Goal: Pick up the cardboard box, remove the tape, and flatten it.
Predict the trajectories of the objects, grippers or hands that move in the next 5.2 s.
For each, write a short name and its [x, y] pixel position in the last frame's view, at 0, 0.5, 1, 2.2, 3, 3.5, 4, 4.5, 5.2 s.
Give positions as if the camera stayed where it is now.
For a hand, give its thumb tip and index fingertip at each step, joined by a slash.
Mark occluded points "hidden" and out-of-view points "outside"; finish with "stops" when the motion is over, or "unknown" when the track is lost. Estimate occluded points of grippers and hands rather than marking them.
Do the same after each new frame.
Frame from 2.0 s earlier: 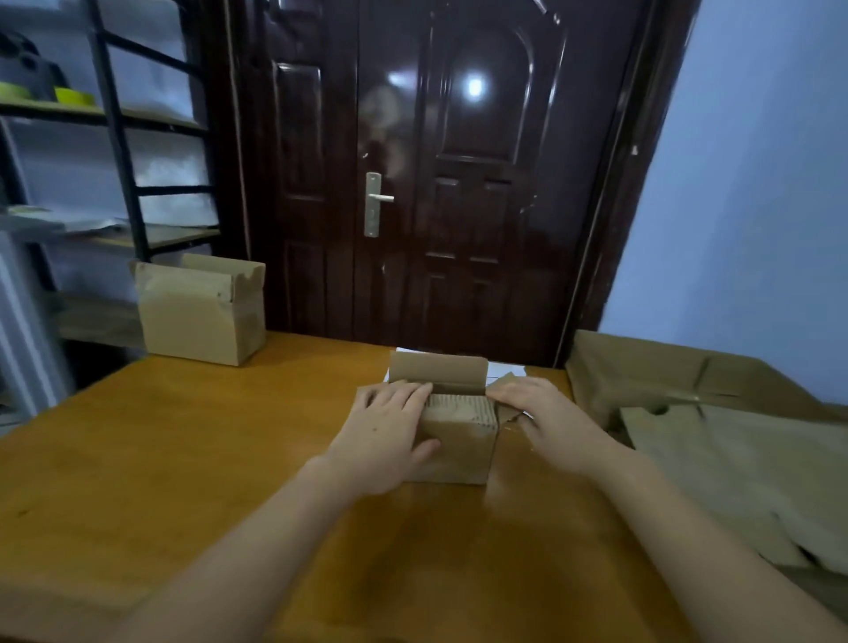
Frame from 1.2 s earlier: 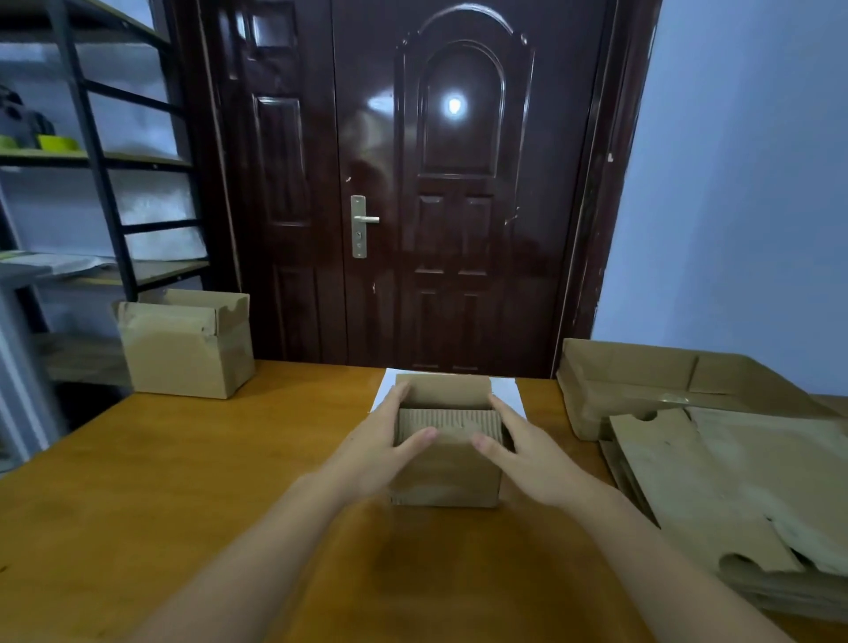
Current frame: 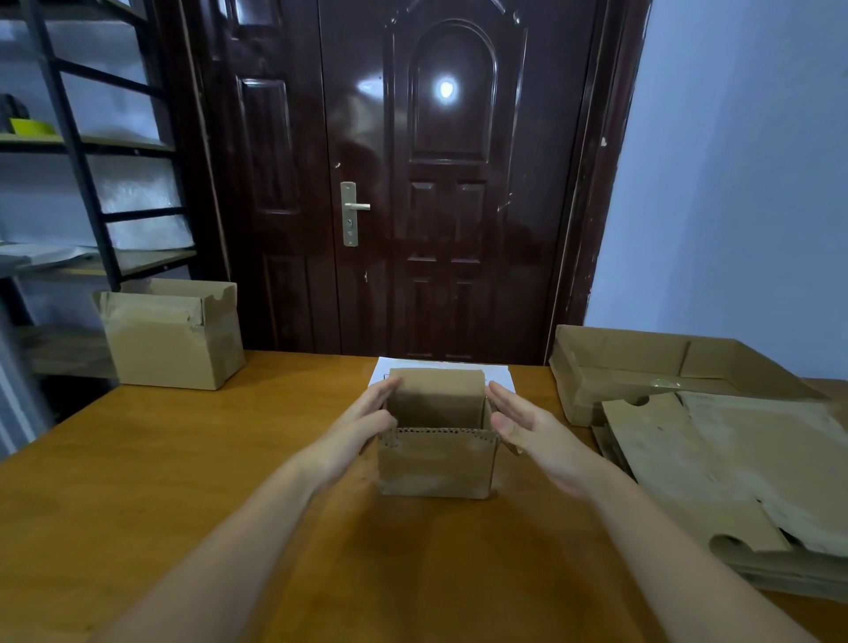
small brown cardboard box: [437, 435] [437, 436] [435, 433] [439, 439] [427, 452] [436, 420] [445, 385] [443, 419] [467, 481]
strip of clear packing tape: hidden hidden hidden hidden hidden hidden hidden [440, 406] [463, 431]
left hand: [403, 418]/[409, 379] [425, 454]/[412, 391] [394, 427]/[403, 405] [448, 474]/[424, 433] [414, 453]/[389, 402] [390, 452]/[368, 373] [408, 451]/[382, 376] [425, 461]/[387, 386] [436, 485]/[424, 425]
right hand: [484, 417]/[488, 380] [471, 454]/[459, 412] [485, 439]/[466, 433] [422, 437]/[453, 397] [458, 449]/[485, 393] [460, 481]/[516, 389] [479, 432]/[498, 387] [462, 462]/[504, 371] [497, 456]/[512, 415]

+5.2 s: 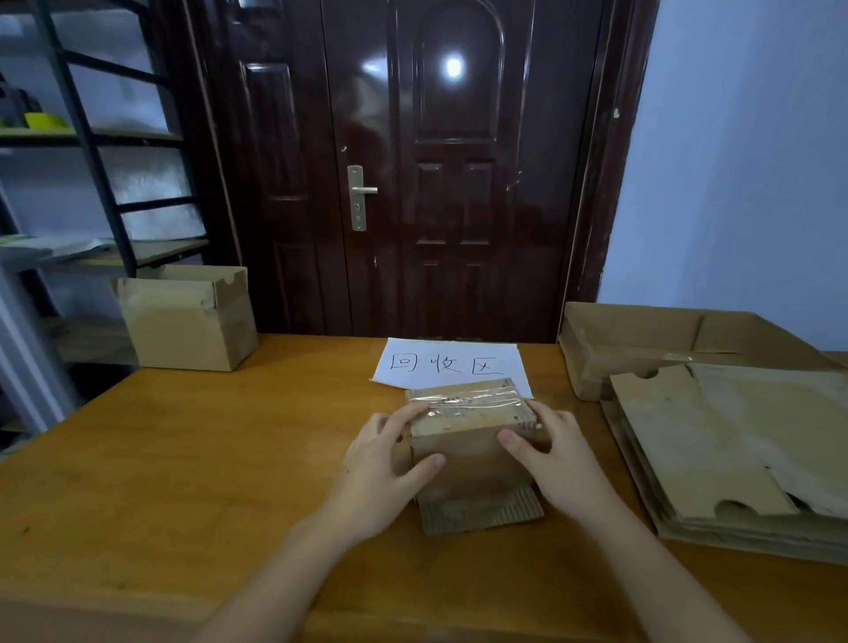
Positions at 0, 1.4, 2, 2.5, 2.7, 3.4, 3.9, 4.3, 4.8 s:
small brown cardboard box: [473, 451] [450, 450] stops
strip of clear packing tape: [469, 403] [448, 409] stops
left hand: [443, 454]/[430, 398] [468, 485]/[440, 422] [466, 481]/[440, 421] [467, 481]/[440, 423] [462, 480]/[440, 423] [468, 491]/[436, 420] [457, 490]/[437, 420] stops
right hand: [502, 427]/[518, 388] [484, 484]/[471, 422] stops

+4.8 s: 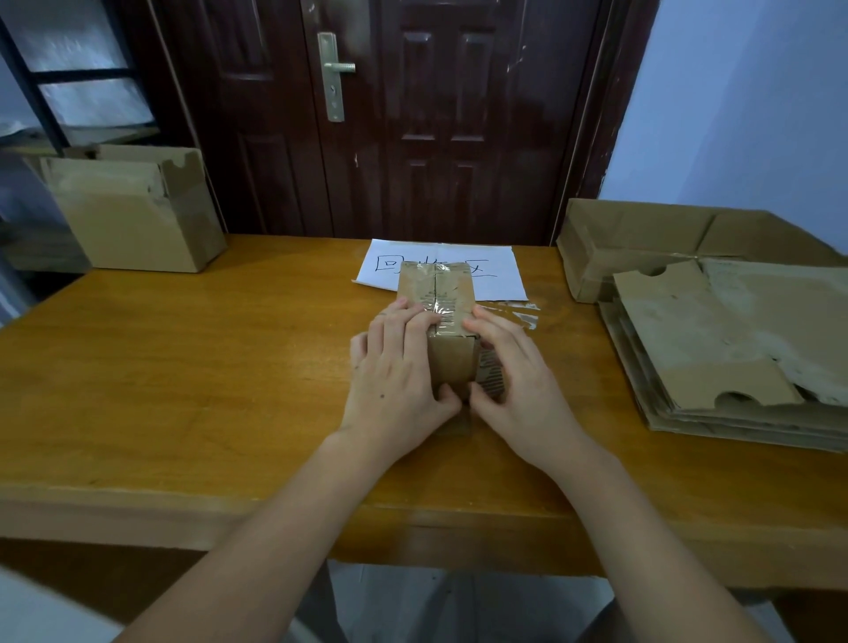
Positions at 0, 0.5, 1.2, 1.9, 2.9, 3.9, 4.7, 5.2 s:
left hand: [448, 383]/[428, 318] [453, 382]/[426, 319] [450, 385]/[426, 320] [448, 397]/[430, 316] [443, 388]/[429, 310] [429, 378]/[425, 374] [437, 380]/[425, 352] [432, 364]/[430, 361]
right hand: [472, 386]/[465, 318] [471, 387]/[465, 318] [470, 388]/[464, 319] [451, 387]/[448, 389] [444, 371]/[441, 382] [442, 384]/[437, 379] [441, 374]/[434, 374] [449, 374]/[438, 344]

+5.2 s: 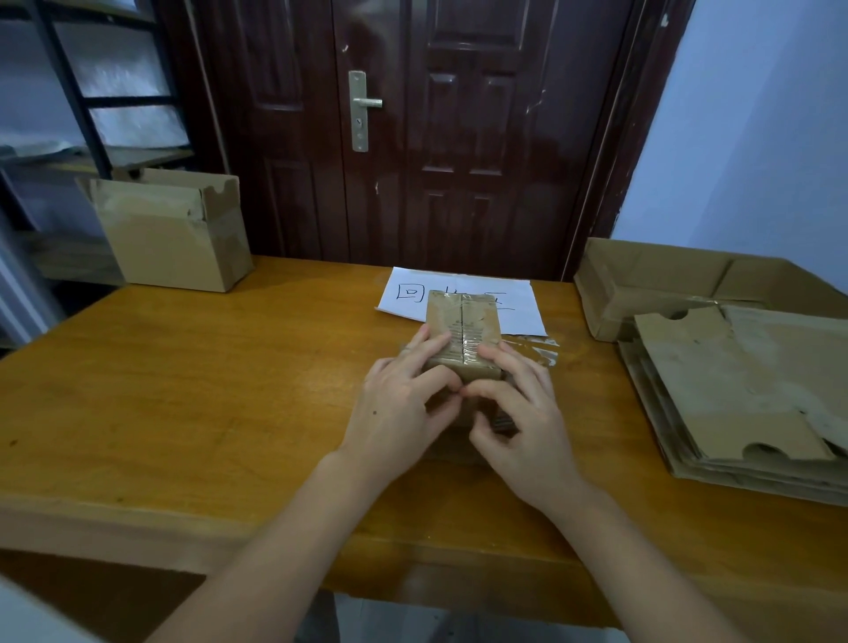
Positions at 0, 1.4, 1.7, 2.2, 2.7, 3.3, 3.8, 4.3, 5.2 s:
strip of clear packing tape: [462, 342] [464, 336] [465, 333] [464, 328] [464, 332] [464, 329] [463, 328] [465, 320] [457, 316]
left hand: [457, 398]/[455, 395] [458, 405]/[457, 390] [454, 378]/[452, 378] [454, 375]/[449, 370] [438, 377]/[443, 380] [448, 368]/[458, 355] [442, 374]/[441, 352] [474, 393]/[438, 324] [482, 400]/[440, 341]
right hand: [475, 409]/[466, 380] [480, 378]/[474, 363] [487, 388]/[472, 363] [471, 382]/[462, 361] [465, 389]/[458, 365] [471, 368]/[467, 351] [458, 361]/[456, 354] [462, 348]/[455, 338] [461, 318]/[446, 299]

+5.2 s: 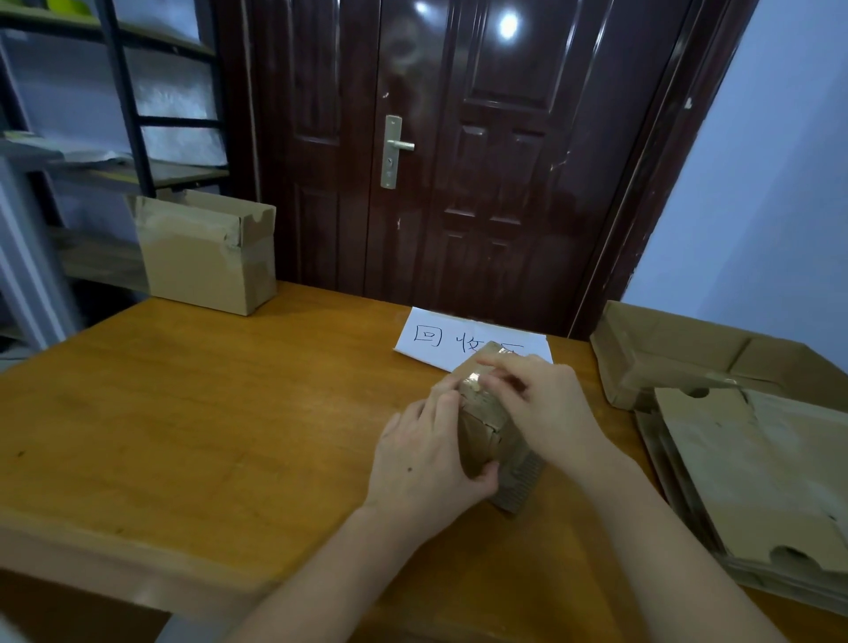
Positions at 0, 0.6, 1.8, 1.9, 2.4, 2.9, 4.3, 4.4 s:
strip of clear packing tape: [482, 374] [497, 375] [509, 372] [504, 383] [505, 380] [520, 377] [526, 372] [532, 375]
left hand: [500, 464]/[462, 397] [473, 465]/[459, 396] [498, 423]/[467, 357] [498, 423]/[466, 356] [498, 426]/[465, 358] [497, 426]/[465, 359] [540, 425]/[498, 371] [536, 424]/[495, 373]
right hand: [486, 376]/[473, 356] [495, 367]/[497, 372] [486, 364]/[489, 345] [482, 372]/[486, 364] [493, 366]/[487, 362] [507, 364]/[504, 368] [528, 372]/[524, 366] [528, 375]/[528, 362]

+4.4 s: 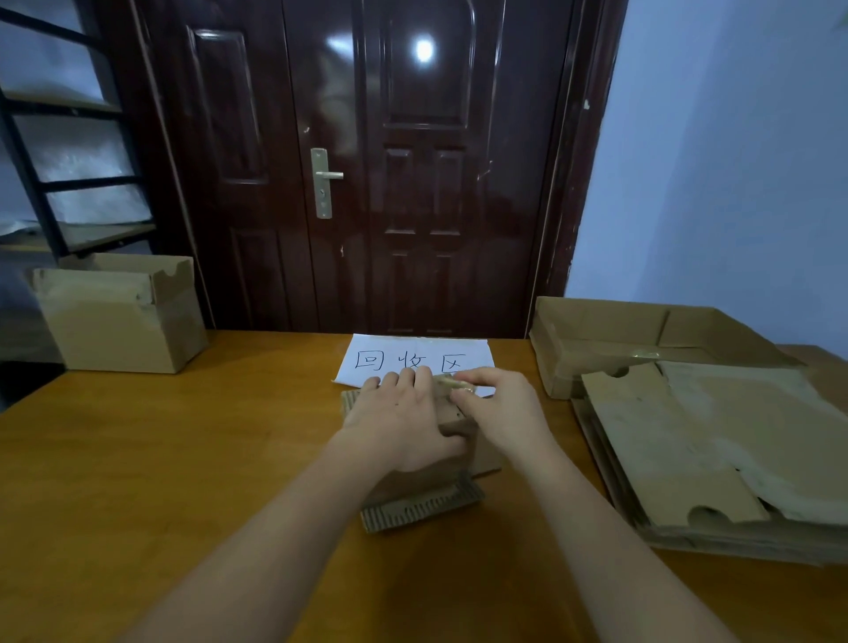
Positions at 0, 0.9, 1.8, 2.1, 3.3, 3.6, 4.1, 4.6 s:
strip of clear packing tape: [458, 384] [476, 394] [477, 412] [477, 427] [575, 337] [569, 339] hidden hidden
left hand: [467, 432]/[425, 388] [466, 442]/[431, 392] [459, 451]/[432, 392] stops
right hand: [454, 385]/[453, 373] [472, 387]/[470, 392] [479, 413]/[465, 406] [467, 423]/[459, 417] [580, 330]/[577, 324] [577, 340]/[566, 340] [578, 325]/[567, 327] [418, 422]/[419, 370]

